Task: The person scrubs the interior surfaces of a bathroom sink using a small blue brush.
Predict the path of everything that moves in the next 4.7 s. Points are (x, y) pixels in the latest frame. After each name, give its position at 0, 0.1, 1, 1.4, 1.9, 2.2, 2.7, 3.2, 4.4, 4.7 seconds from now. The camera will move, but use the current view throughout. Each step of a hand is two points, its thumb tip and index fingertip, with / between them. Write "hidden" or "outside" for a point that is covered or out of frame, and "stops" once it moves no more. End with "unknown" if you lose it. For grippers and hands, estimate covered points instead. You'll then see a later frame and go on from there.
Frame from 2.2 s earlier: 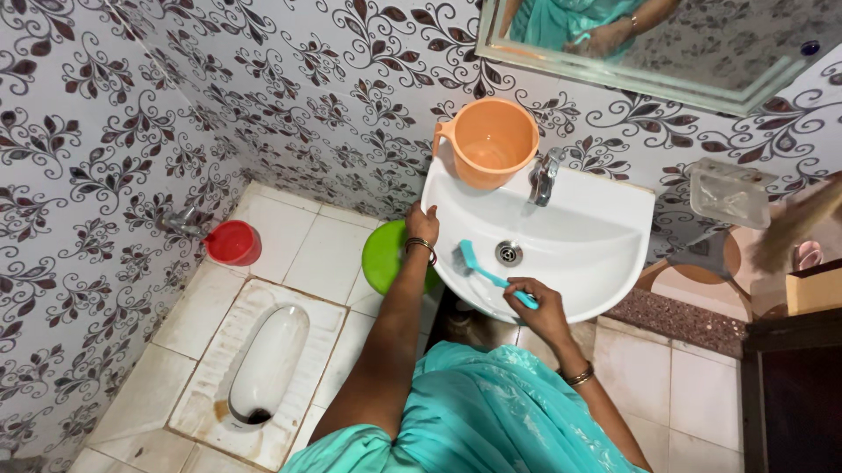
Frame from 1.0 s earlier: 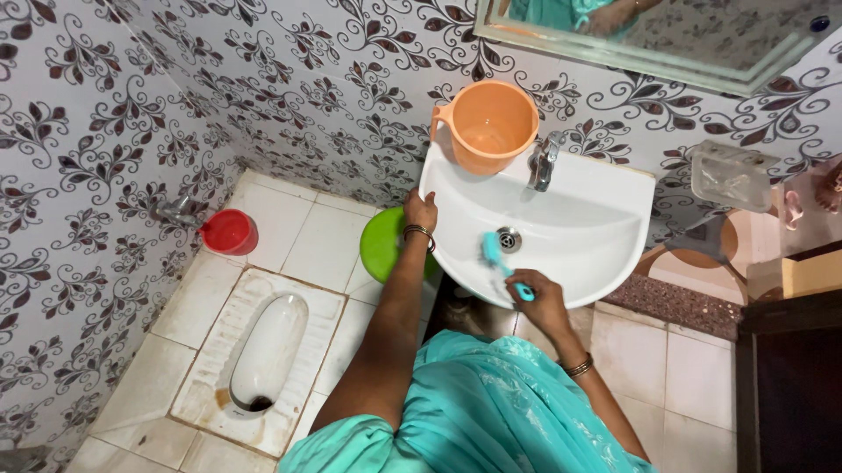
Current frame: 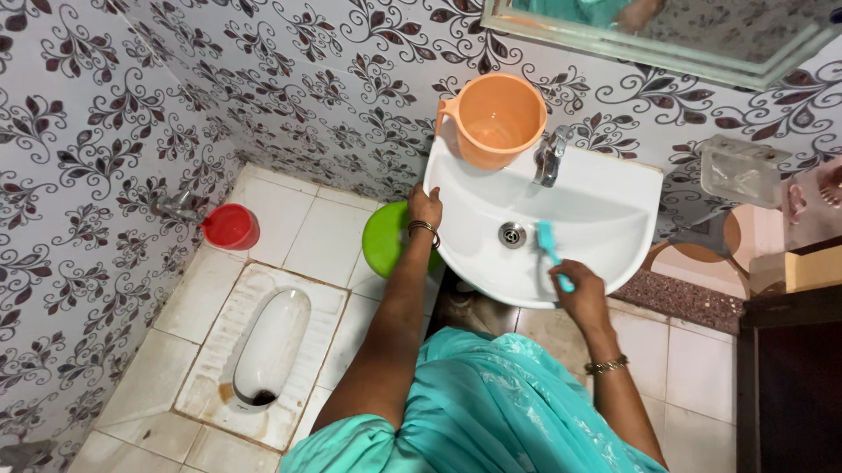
turquoise scrub brush: (554, 256) (572, 257) (513, 271) (599, 267) (509, 268) (564, 254) (558, 257) (507, 258) (503, 248) (568, 255)
right hand: (553, 277)/(551, 269) (566, 278)/(566, 270) (519, 286)/(522, 278) (597, 282)/(601, 275) (520, 283)/(522, 276) (560, 272)/(561, 265) (555, 279)/(554, 270) (514, 275)/(517, 269) (509, 268)/(512, 263) (569, 283)/(565, 270)

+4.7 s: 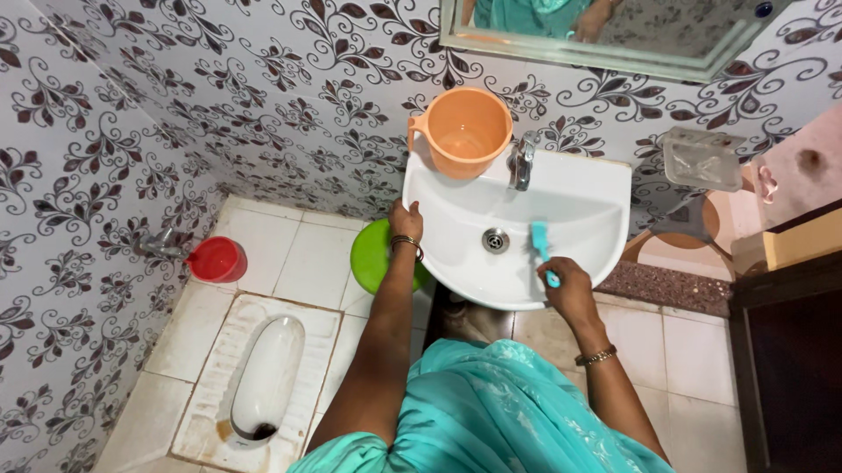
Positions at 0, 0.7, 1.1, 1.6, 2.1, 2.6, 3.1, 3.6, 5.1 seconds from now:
turquoise scrub brush: (545, 255) (557, 248) (478, 262) (494, 256) (607, 244) (549, 212) (560, 209) (610, 213) (548, 219)
right hand: (548, 282)/(543, 269) (556, 272)/(553, 263) (492, 279)/(495, 272) (499, 273)/(503, 265) (616, 273)/(620, 263) (544, 245)/(551, 240) (550, 247)/(550, 239) (600, 239)/(603, 234) (550, 251)/(552, 248)

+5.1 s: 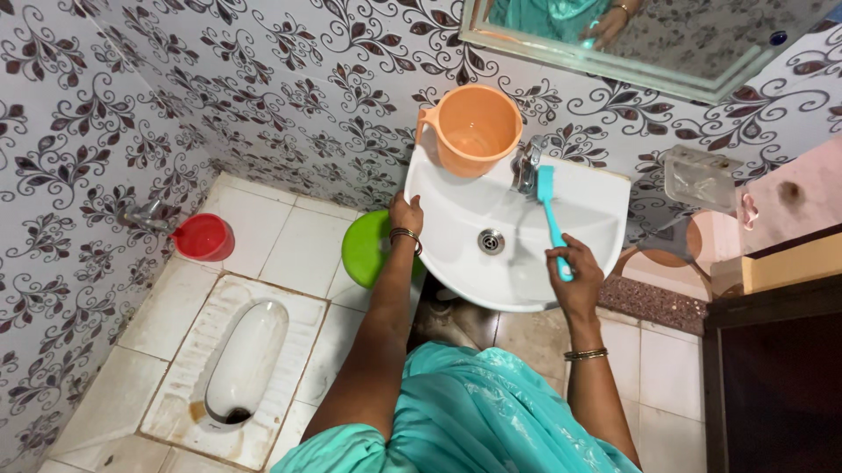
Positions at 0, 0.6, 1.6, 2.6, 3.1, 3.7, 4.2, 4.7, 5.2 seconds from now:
turquoise scrub brush: (553, 223) (549, 219) (615, 235) (590, 225) (553, 216) (556, 225) (573, 226) (631, 229) (633, 235)
right hand: (551, 255)/(554, 253) (548, 253)/(550, 250) (604, 259)/(607, 256) (584, 253)/(588, 248) (552, 248)/(555, 244) (555, 258)/(557, 255) (564, 260)/(566, 257) (616, 252)/(619, 249) (622, 261)/(623, 254)

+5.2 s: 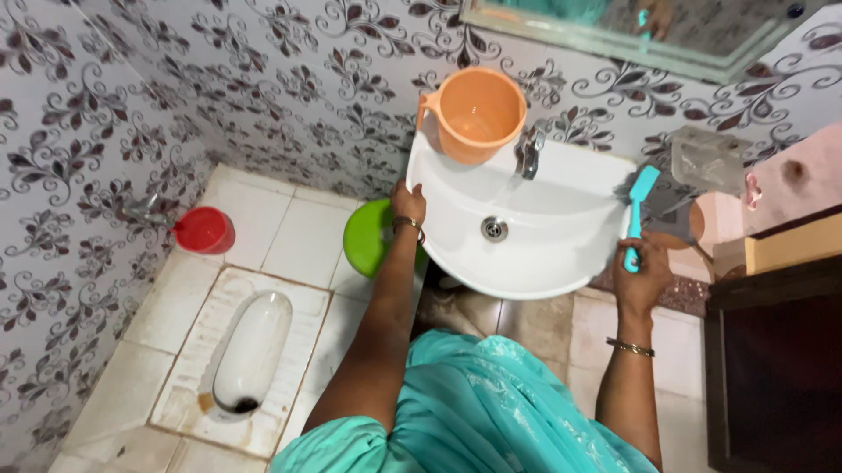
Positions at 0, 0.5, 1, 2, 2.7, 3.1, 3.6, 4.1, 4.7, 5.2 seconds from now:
turquoise scrub brush: (635, 219) (479, 269) (516, 252) (513, 271) (529, 274) (497, 264) (553, 245) (531, 242) (497, 267) (496, 267)
right hand: (626, 246)/(626, 239) (491, 295)/(491, 288) (509, 275)/(512, 266) (525, 282)/(528, 274) (539, 283)/(541, 274) (501, 279)/(506, 270) (541, 267)/(546, 259) (522, 257)/(527, 252) (519, 280)/(519, 270) (513, 281)/(515, 270)

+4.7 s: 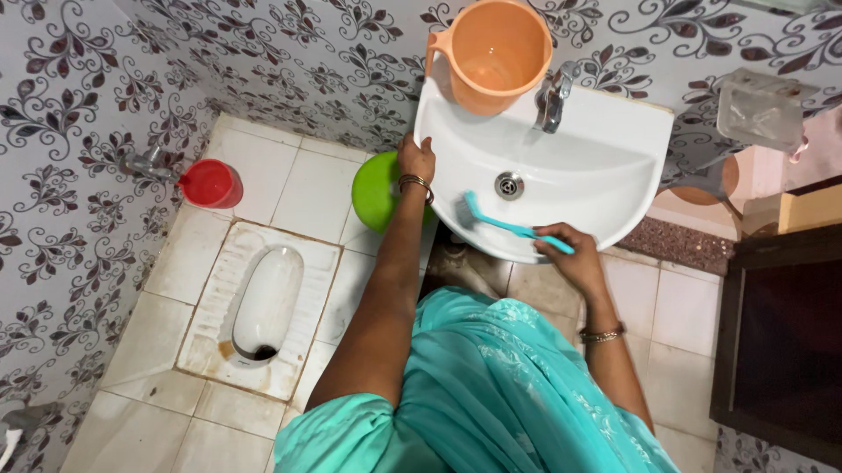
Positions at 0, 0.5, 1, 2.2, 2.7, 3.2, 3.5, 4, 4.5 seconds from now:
turquoise scrub brush: (513, 229) (512, 228) (588, 234) (582, 212) (498, 212) (494, 215) (547, 210) (486, 186) (568, 197)
right hand: (536, 243)/(537, 232) (530, 244)/(532, 232) (594, 249)/(594, 232) (582, 244)/(579, 225) (528, 243)/(526, 228) (511, 238)/(512, 225) (553, 229)/(556, 216) (492, 213)/(500, 202) (566, 207)/(578, 200)

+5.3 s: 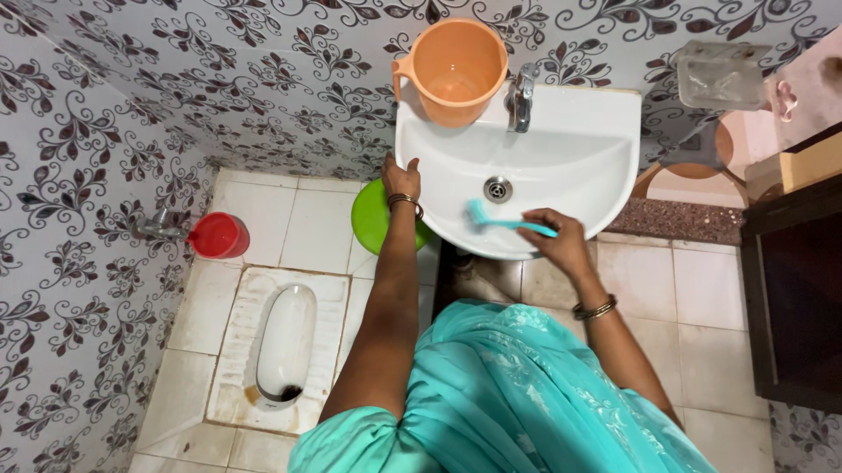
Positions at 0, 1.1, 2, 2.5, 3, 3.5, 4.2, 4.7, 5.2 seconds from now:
turquoise scrub brush: (509, 223) (577, 189) (509, 226) (594, 200) (527, 161) (456, 93) (538, 90) (562, 216) (471, 220)
right hand: (524, 230)/(527, 219) (568, 212)/(568, 203) (524, 233)/(525, 225) (592, 216)/(596, 206) (559, 188)/(560, 176) (468, 103)/(465, 90) (570, 118)/(574, 107) (568, 228)/(568, 220) (492, 240)/(491, 231)

